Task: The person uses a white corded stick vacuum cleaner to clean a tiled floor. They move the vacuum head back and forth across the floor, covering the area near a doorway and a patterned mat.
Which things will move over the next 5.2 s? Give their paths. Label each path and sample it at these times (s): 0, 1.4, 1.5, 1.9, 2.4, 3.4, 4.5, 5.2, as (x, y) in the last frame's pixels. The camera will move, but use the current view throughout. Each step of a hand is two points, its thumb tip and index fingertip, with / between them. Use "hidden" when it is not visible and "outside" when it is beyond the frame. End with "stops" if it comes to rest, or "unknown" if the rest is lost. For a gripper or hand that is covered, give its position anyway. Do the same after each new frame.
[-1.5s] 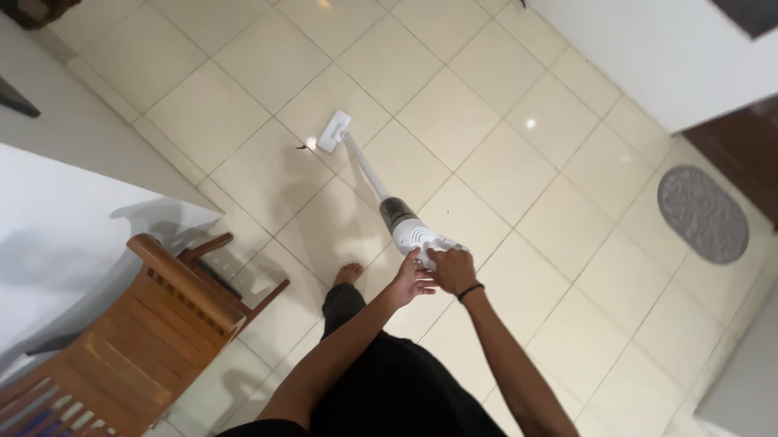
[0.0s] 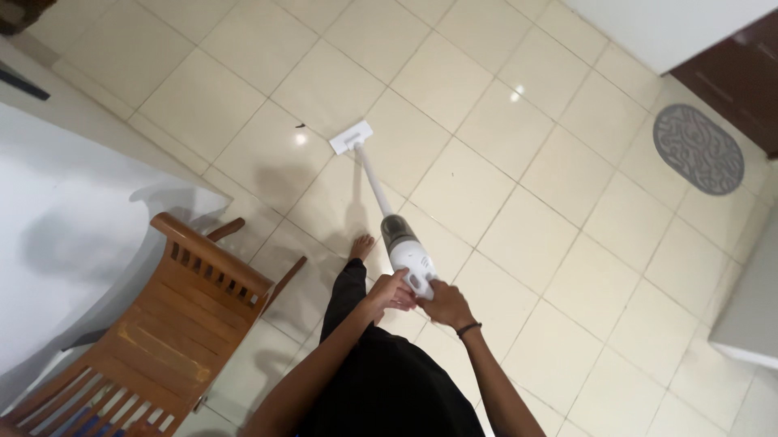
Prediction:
white stick vacuum cleaner: (395, 228) (358, 109) (359, 99) (367, 74) (377, 81) (402, 118) (413, 120) (417, 164)
left hand: (403, 269)/(411, 294) (343, 165)/(334, 159) (342, 155)/(334, 151) (349, 125)/(341, 124) (360, 122)/(367, 135) (389, 171)/(384, 175) (393, 161)/(392, 169) (403, 217)/(393, 219)
right hand: (416, 300)/(429, 284) (325, 163)/(323, 158) (328, 151)/(327, 146) (331, 125)/(330, 117) (345, 138)/(360, 140) (372, 167)/(372, 165) (382, 170)/(396, 168) (384, 225)/(388, 220)

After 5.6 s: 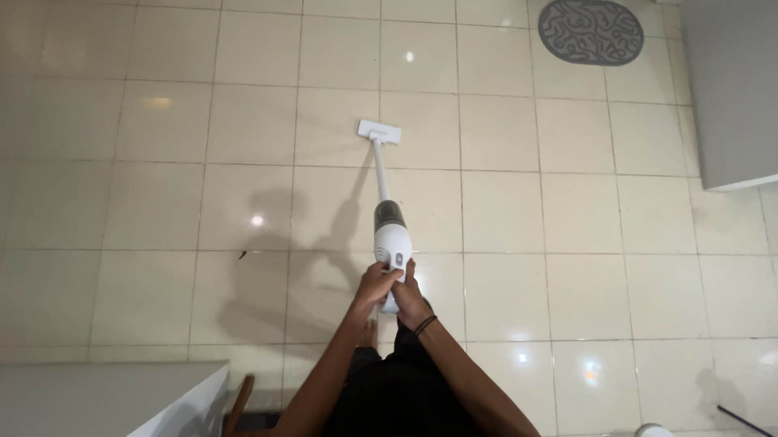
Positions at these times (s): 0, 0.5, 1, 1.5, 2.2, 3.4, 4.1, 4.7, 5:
white stick vacuum cleaner: (388, 212) (392, 164) (406, 220) (417, 272) (421, 195) (457, 281) (462, 219) (447, 183) (461, 215)
left hand: (401, 271)/(391, 266) (399, 219)/(399, 220) (418, 275)/(400, 266) (432, 344)/(419, 340) (430, 253)/(429, 259) (472, 344)/(473, 348) (480, 277)/(469, 281) (462, 236)/(463, 243) (477, 273)/(479, 277)
right hand: (390, 281)/(408, 259) (390, 224)/(390, 219) (411, 291)/(416, 282) (424, 350)/(418, 346) (424, 255)/(423, 256) (464, 356)/(471, 350) (470, 286)/(469, 283) (456, 247)/(463, 243) (469, 283)/(477, 279)

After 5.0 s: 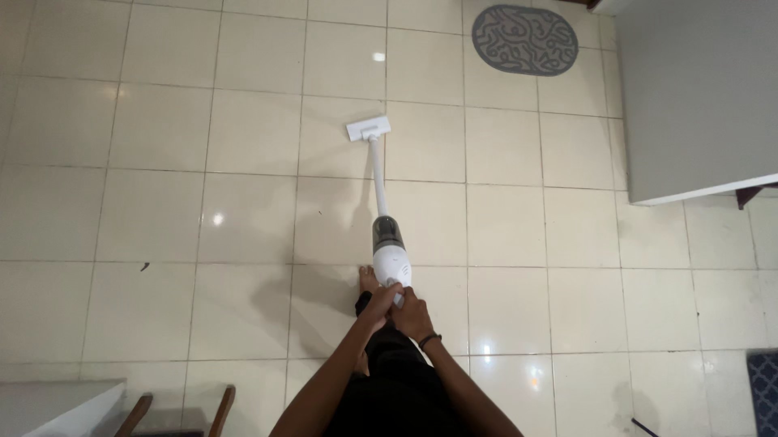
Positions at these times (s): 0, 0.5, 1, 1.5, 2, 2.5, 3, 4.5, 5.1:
white stick vacuum cleaner: (385, 228) (404, 299) (412, 263) (429, 197) (426, 220) (417, 281) (426, 276) (481, 276) (504, 266)
left hand: (401, 288)/(405, 290) (426, 372)/(409, 363) (423, 332)/(407, 317) (439, 247)/(436, 253) (440, 268)/(433, 278) (426, 346)/(424, 357) (442, 341)/(421, 334) (487, 324)/(490, 330) (519, 324)/(516, 329)
right hand: (389, 300)/(399, 294) (412, 379)/(407, 372) (412, 331)/(402, 330) (429, 260)/(426, 256) (425, 299)/(429, 284) (415, 367)/(419, 353) (424, 359)/(424, 345) (480, 352)/(492, 335) (515, 330)/(510, 331)

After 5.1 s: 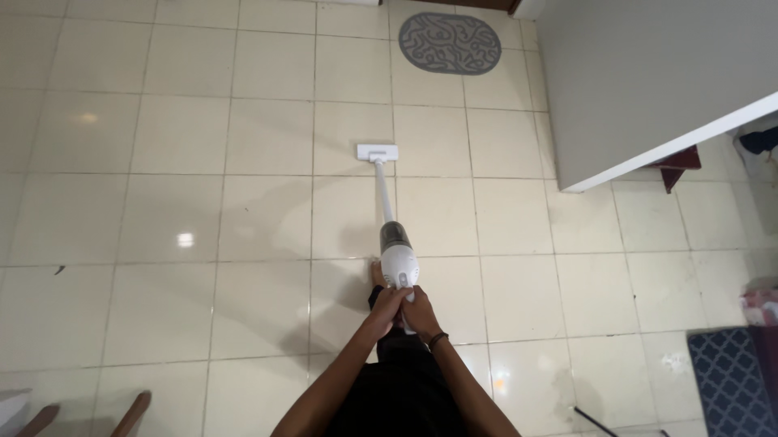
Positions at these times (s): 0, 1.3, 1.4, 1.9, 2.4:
white stick vacuum cleaner: (393, 234) (378, 209) (378, 217) (367, 256) (375, 243)
left hand: (409, 289)/(410, 296) (399, 264)/(385, 265) (396, 272)/(385, 274) (383, 311)/(374, 313) (397, 293)/(399, 301)
right hand: (401, 294)/(400, 296) (384, 259)/(375, 260) (380, 270)/(373, 270) (371, 323)/(378, 321) (386, 305)/(393, 300)

